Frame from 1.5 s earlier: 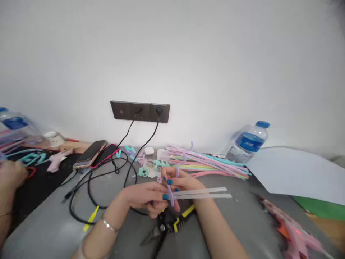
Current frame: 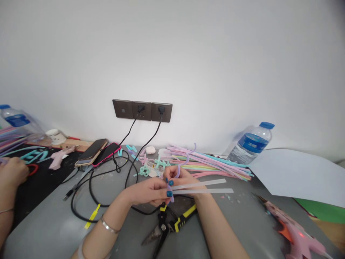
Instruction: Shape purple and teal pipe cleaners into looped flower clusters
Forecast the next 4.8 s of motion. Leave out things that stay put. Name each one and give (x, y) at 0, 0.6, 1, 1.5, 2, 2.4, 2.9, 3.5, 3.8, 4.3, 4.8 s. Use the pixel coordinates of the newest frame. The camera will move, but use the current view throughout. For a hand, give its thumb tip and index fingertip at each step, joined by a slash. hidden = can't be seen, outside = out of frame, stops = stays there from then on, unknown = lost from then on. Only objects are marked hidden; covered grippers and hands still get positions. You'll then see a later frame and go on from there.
purple pipe cleaner: (172, 184) (169, 161) (174, 175) (179, 173) (170, 192) (165, 165) (168, 184) (162, 167) (163, 168) (164, 197) (162, 164)
pair of translucent glue sticks: (197, 189) (169, 155) (163, 155) (171, 161) (183, 209) (166, 154) (171, 186) (173, 155) (169, 158) (190, 204) (170, 154)
left hand: (173, 194)/(167, 204) (158, 166)/(156, 176) (155, 163)/(151, 171) (159, 169)/(154, 178) (163, 208)/(155, 216) (157, 164)/(155, 174) (161, 190)/(154, 196) (157, 168)/(155, 177) (157, 169)/(152, 178) (160, 204)/(152, 212) (159, 166)/(156, 175)
right hand: (168, 184)/(169, 182) (168, 165)/(169, 166) (163, 170)/(162, 172) (171, 172)/(171, 176) (167, 190)/(167, 193) (162, 169)/(165, 172) (173, 176)/(169, 177) (165, 169)/(167, 171) (168, 171)/(164, 175) (167, 181)/(167, 183) (169, 169)/(169, 171)

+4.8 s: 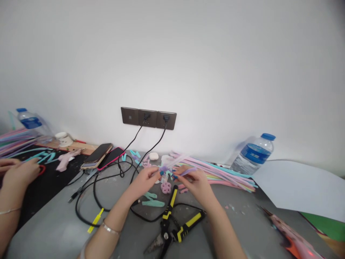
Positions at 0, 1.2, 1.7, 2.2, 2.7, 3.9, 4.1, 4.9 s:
purple pipe cleaner: (167, 170) (162, 168) (167, 182) (171, 206) (167, 169) (173, 174) (173, 174) (173, 178)
pair of translucent glue sticks: (175, 161) (170, 161) (175, 179) (186, 211) (177, 161) (187, 169) (187, 169) (188, 172)
left hand: (164, 172)/(160, 181) (159, 172)/(154, 182) (164, 185)/(156, 193) (165, 210)/(156, 215) (163, 171)/(157, 181) (167, 177)/(163, 185) (168, 178)/(164, 186) (172, 183)/(164, 191)
right hand: (174, 175)/(173, 178) (179, 176)/(184, 190) (183, 177)/(179, 177) (178, 187)/(178, 191) (175, 178)/(178, 182) (176, 173)/(179, 179) (177, 176)/(179, 181) (176, 181)/(175, 181)

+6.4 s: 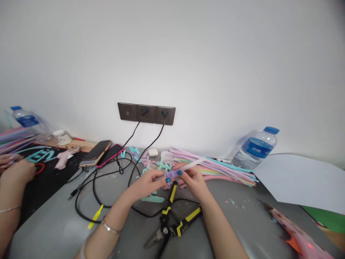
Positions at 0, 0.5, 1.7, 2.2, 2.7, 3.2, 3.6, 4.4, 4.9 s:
purple pipe cleaner: (171, 174) (169, 174) (168, 174) (169, 173) (169, 172) (168, 172) (168, 174) (170, 180) (183, 172)
pair of translucent glue sticks: (186, 167) (183, 168) (182, 168) (182, 167) (181, 167) (179, 167) (179, 168) (174, 179) (165, 175)
left hand: (169, 179)/(164, 188) (165, 178)/(158, 186) (165, 171)/(160, 182) (165, 177)/(160, 183) (163, 176)/(161, 179) (163, 179)/(163, 174) (168, 184)/(161, 175) (167, 187)/(166, 181) (154, 183)/(152, 183)
right hand: (177, 170)/(173, 170) (173, 171)/(166, 170) (172, 171)/(162, 173) (172, 169)/(168, 179) (173, 167)/(173, 180) (172, 169)/(166, 174) (172, 169)/(168, 168) (170, 176)/(164, 178) (183, 169)/(176, 169)

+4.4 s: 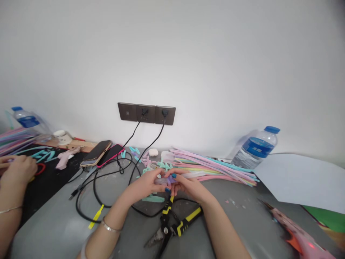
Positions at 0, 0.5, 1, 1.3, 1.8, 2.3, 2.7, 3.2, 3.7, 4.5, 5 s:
purple pipe cleaner: (170, 180) (184, 172) (184, 165) (174, 166) (170, 171) (169, 171) (169, 172) (167, 175) (169, 174) (164, 175) (163, 173)
pair of translucent glue sticks: (175, 178) (165, 175) (151, 161) (147, 164) (142, 167) stops
left hand: (167, 187)/(166, 181) (154, 183)/(152, 183) (141, 168)/(141, 173) (147, 161)/(148, 160) (169, 172)/(171, 170) (168, 175)/(170, 169) (169, 174)/(170, 168) (169, 168)/(169, 173) (171, 171)/(168, 172) (167, 177)/(168, 175) (165, 176)/(166, 173)
right hand: (170, 175)/(165, 178) (184, 169)/(177, 169) (188, 164)/(181, 162) (177, 165)/(170, 164) (173, 169)/(164, 166) (174, 166)/(175, 171) (174, 167)/(175, 172) (170, 173)/(173, 176) stops

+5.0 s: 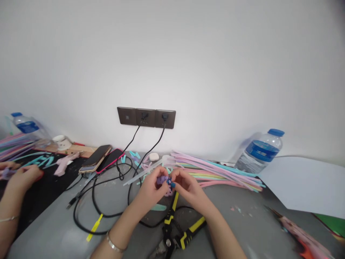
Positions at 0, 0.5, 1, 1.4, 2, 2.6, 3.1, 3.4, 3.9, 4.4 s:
purple pipe cleaner: (164, 180) (163, 181) (163, 182) (164, 183) (168, 178) (168, 180) (168, 179) (167, 180) (167, 179) (172, 171)
left hand: (166, 183)/(167, 180) (166, 183)/(166, 181) (164, 186)/(166, 184) (165, 188)/(168, 184) (168, 180)/(172, 177) (167, 181)/(172, 178) (167, 181)/(171, 178) (168, 181)/(171, 178) (169, 182)/(168, 173) (163, 173)/(164, 172)
right hand: (171, 181)/(173, 182) (169, 182)/(170, 183) (170, 187)/(170, 186) (172, 186)/(171, 184) (171, 180)/(174, 175) (172, 179)/(174, 178) (172, 178)/(176, 179) (172, 178)/(173, 179) (171, 178)/(174, 179) (178, 170)/(179, 174)

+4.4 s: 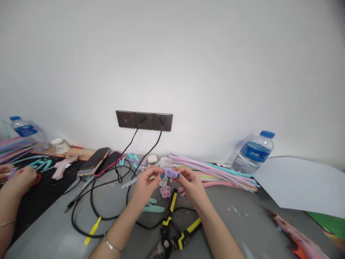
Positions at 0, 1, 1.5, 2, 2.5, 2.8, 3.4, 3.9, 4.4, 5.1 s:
purple pipe cleaner: (170, 173) (168, 176) (170, 175) (169, 176) (169, 179) (169, 183) (169, 180) (169, 182) (170, 186) (172, 180)
left hand: (161, 175)/(163, 173) (162, 177)/(167, 177) (161, 177)/(167, 177) (163, 178)/(168, 177) (163, 179)/(167, 181) (164, 182)/(166, 183) (161, 180)/(164, 181) (164, 181)/(165, 182) (165, 183)/(167, 185) (163, 181)/(165, 182)
right hand: (175, 172)/(177, 176) (170, 177)/(173, 179) (172, 174)/(175, 177) (171, 177)/(174, 179) (170, 179)/(173, 181) (170, 183)/(172, 184) (171, 179)/(169, 176) (168, 183)/(169, 181) (166, 187)/(171, 185) (170, 184)/(173, 178)

